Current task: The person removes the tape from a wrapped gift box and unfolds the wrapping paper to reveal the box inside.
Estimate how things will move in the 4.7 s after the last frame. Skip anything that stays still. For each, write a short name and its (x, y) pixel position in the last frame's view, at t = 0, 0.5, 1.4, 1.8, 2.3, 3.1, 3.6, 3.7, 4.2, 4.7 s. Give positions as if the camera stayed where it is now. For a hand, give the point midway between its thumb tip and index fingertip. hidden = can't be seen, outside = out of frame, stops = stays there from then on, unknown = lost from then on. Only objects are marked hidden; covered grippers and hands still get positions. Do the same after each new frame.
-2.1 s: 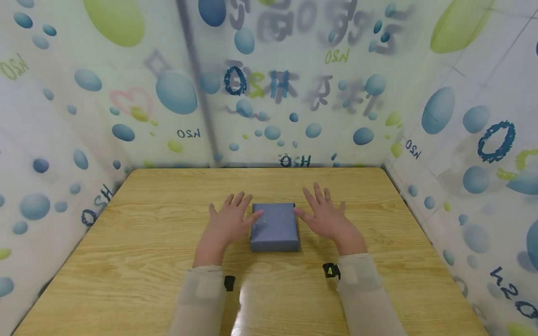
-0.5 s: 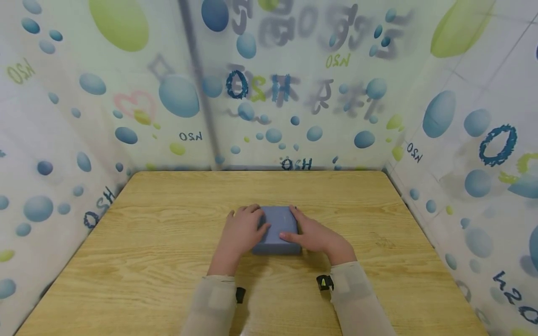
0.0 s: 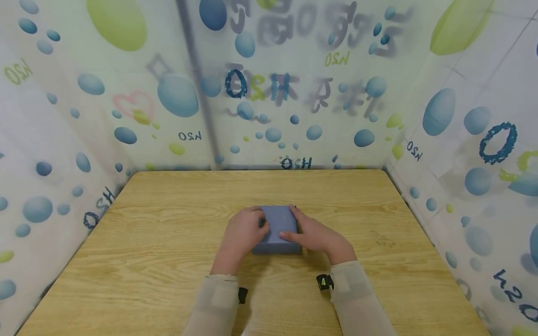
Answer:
left hand: (262, 223) (261, 223) (262, 221) (260, 223) (255, 222) (225, 217) (266, 216) (269, 218) (268, 218) (261, 221)

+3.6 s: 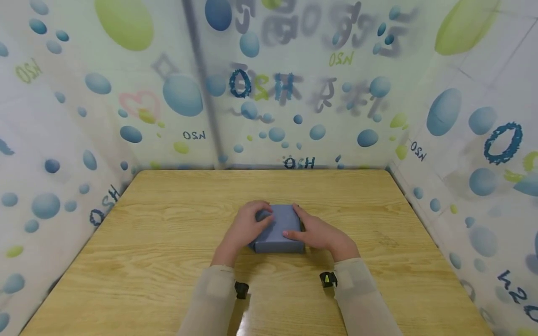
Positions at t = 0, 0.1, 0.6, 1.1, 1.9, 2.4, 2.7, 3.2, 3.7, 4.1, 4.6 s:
left hand: (269, 215) (272, 217) (271, 217) (264, 220) (267, 223) (268, 223) (266, 224) (266, 225) (253, 223) (248, 224) (244, 224)

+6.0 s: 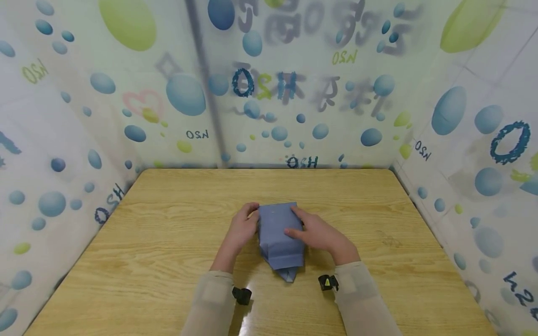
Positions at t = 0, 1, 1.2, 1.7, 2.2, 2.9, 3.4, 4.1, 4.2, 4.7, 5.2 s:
left hand: (254, 208) (257, 218) (256, 221) (255, 232) (263, 224) (260, 225) (251, 224) (228, 217) (227, 217) (237, 215) (253, 229)

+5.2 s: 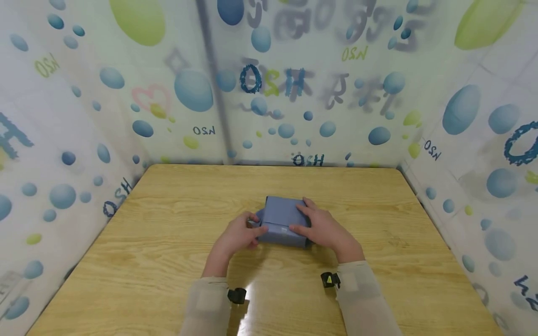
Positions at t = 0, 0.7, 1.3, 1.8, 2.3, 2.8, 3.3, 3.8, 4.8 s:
left hand: (259, 226) (255, 211) (259, 214) (257, 210) (263, 214) (263, 214) (258, 219) (260, 221) (259, 213)

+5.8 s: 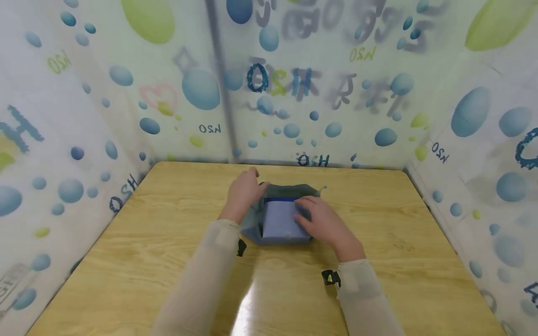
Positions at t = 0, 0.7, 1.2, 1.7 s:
light blue wrapping paper: (282, 217) (282, 224) (283, 247) (283, 243)
left hand: (259, 182) (266, 178) (268, 190) (256, 187)
right hand: (290, 211) (299, 263) (306, 284) (307, 286)

